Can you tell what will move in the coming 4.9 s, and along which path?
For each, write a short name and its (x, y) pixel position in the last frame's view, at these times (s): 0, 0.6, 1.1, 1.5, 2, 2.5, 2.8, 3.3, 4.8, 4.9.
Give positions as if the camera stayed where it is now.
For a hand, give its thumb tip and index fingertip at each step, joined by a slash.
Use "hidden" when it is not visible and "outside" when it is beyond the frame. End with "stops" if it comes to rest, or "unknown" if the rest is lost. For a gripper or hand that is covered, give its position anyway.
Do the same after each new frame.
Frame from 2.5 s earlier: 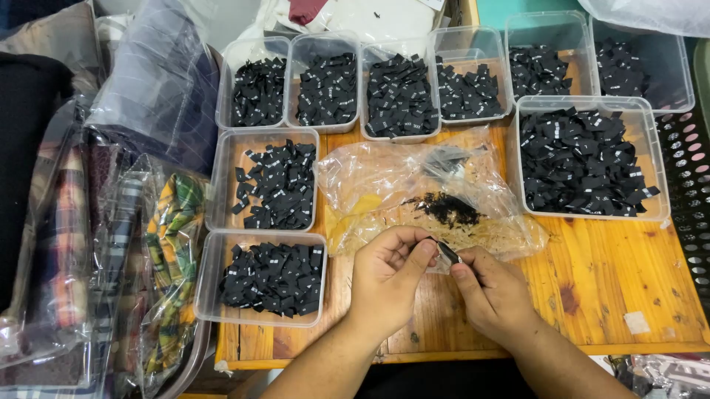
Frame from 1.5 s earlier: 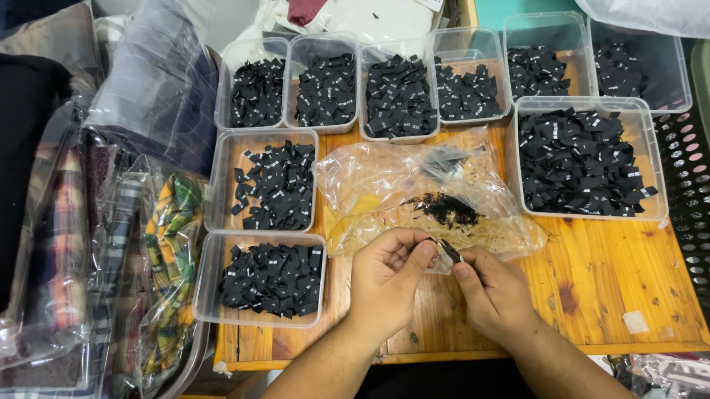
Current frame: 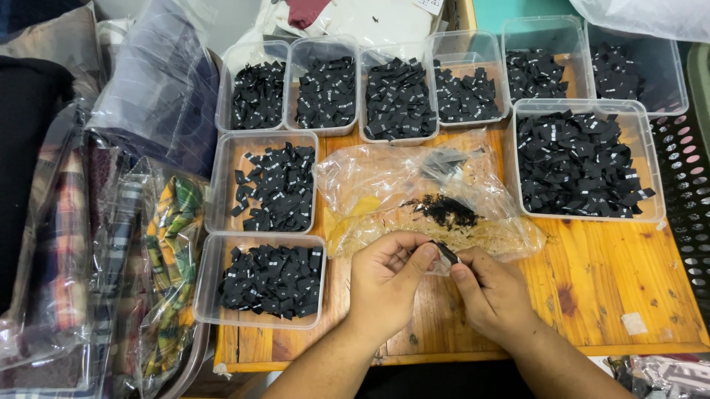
black thread snips: (448, 254) (450, 255) (447, 256) (448, 257) (450, 253) (461, 245) (457, 240) (456, 244) (491, 247) (494, 243)
small black fabric label: (434, 243) (434, 244) (436, 248) (437, 249) (436, 248) (425, 240) (425, 237) (423, 234) (449, 251) (454, 250)
left hand: (434, 250)/(433, 244) (433, 250)/(432, 244) (434, 254)/(434, 249) (435, 255)/(435, 250) (433, 254)/(434, 250) (410, 237)/(428, 224) (416, 243)/(426, 223) (420, 244)/(425, 226) (440, 262)/(442, 234) (441, 262)/(443, 233)
right hand: (458, 268)/(454, 267) (460, 268)/(454, 269) (459, 271)/(454, 271) (458, 270)/(456, 273) (462, 266)/(454, 266) (470, 258)/(459, 263) (463, 257)/(459, 236) (468, 259)/(456, 219) (463, 247)/(461, 249) (467, 244)/(464, 250)

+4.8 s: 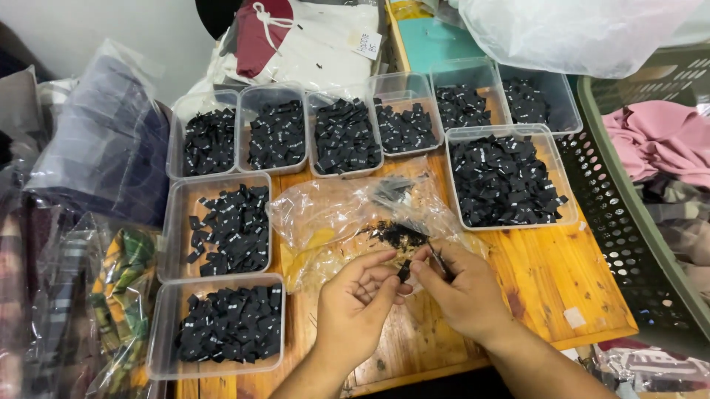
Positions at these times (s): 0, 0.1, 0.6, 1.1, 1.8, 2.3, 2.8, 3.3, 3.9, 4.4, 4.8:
black thread snips: (440, 262) (443, 258) (448, 249) (614, 130) (569, 112) (520, 159) (523, 152) (436, 254) (424, 260) (404, 265) (400, 268)
small black fabric label: hidden hidden hidden hidden hidden hidden hidden (403, 254) (376, 258) (381, 260) (381, 261)
left hand: (395, 281)/(395, 255) (396, 281)/(395, 254) (398, 283)/(397, 257) (390, 276)/(393, 254) (394, 277)/(398, 256) (396, 278)/(400, 257) (398, 278)/(402, 259) (395, 272)/(392, 248) (375, 264)/(375, 256) (379, 266)/(382, 258) (380, 266)/(383, 262)
right hand: (416, 265)/(415, 267) (419, 262)/(418, 268) (426, 257)/(424, 260) (583, 126)/(582, 129) (553, 109)/(546, 104) (503, 168)/(522, 148) (509, 156)/(509, 151) (412, 256)/(405, 257) (404, 263)/(394, 262) (416, 274)/(416, 289) (412, 278)/(417, 289)

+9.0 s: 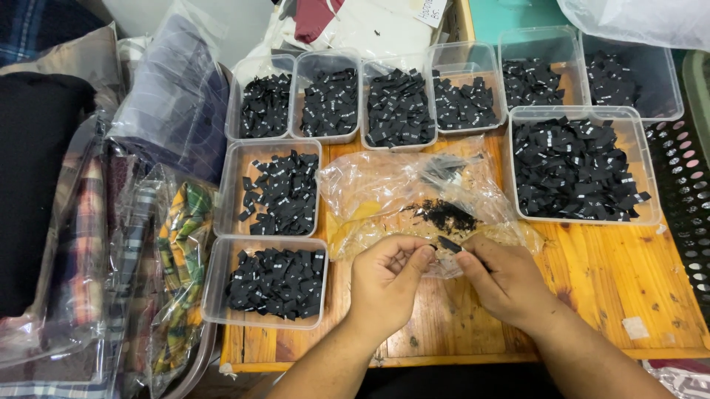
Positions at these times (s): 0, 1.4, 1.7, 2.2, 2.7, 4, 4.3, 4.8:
black thread snips: (449, 245) (462, 246) (463, 247) (476, 240) (480, 242) (441, 250) stops
small black fabric label: (433, 247) (417, 237) (423, 242) (438, 251) (435, 250) (428, 244) stops
left hand: (429, 251)/(431, 248) (422, 247)/(416, 238) (428, 251)/(425, 228) (435, 256)/(434, 246) (442, 260)/(441, 246) (426, 249)/(429, 243) stops
right hand: (462, 257)/(465, 268) (476, 257)/(451, 243) (456, 259)/(446, 251) (449, 257)/(449, 247) (450, 250)/(449, 254) (453, 263)/(458, 275) stops

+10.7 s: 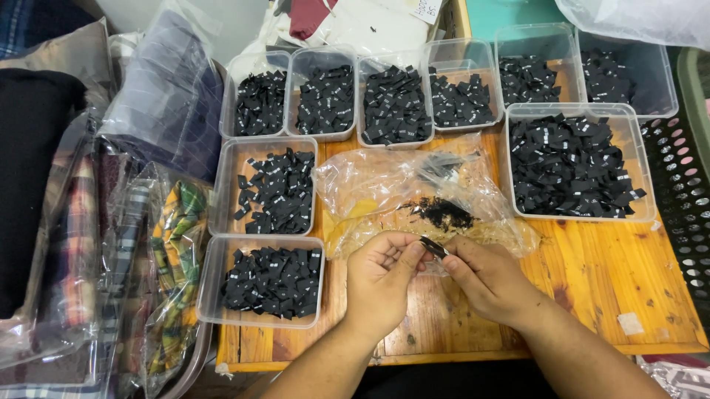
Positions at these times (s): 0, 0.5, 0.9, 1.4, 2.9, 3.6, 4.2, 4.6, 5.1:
black thread snips: (435, 248) (434, 248) (439, 246) (437, 250) (438, 248) (472, 242) (473, 242) (658, 164) (682, 75)
small black fabric label: (423, 242) (422, 241) (424, 242) (426, 243) (427, 243) (430, 246) (437, 248) hidden hidden
left hand: (421, 247)/(423, 243) (421, 247)/(422, 244) (422, 248)/(422, 243) (421, 249)/(423, 245) (425, 250)/(427, 248) (418, 247)/(433, 238) (425, 256)/(440, 236) (421, 257)/(434, 236) (419, 250)/(433, 234)
right hand: (448, 258)/(451, 273) (447, 258)/(454, 275) (452, 255)/(454, 271) (449, 259)/(450, 271) (450, 258)/(460, 274) (456, 248)/(446, 245) (449, 246)/(450, 250) (623, 136)/(625, 136) (631, 85)/(634, 94)

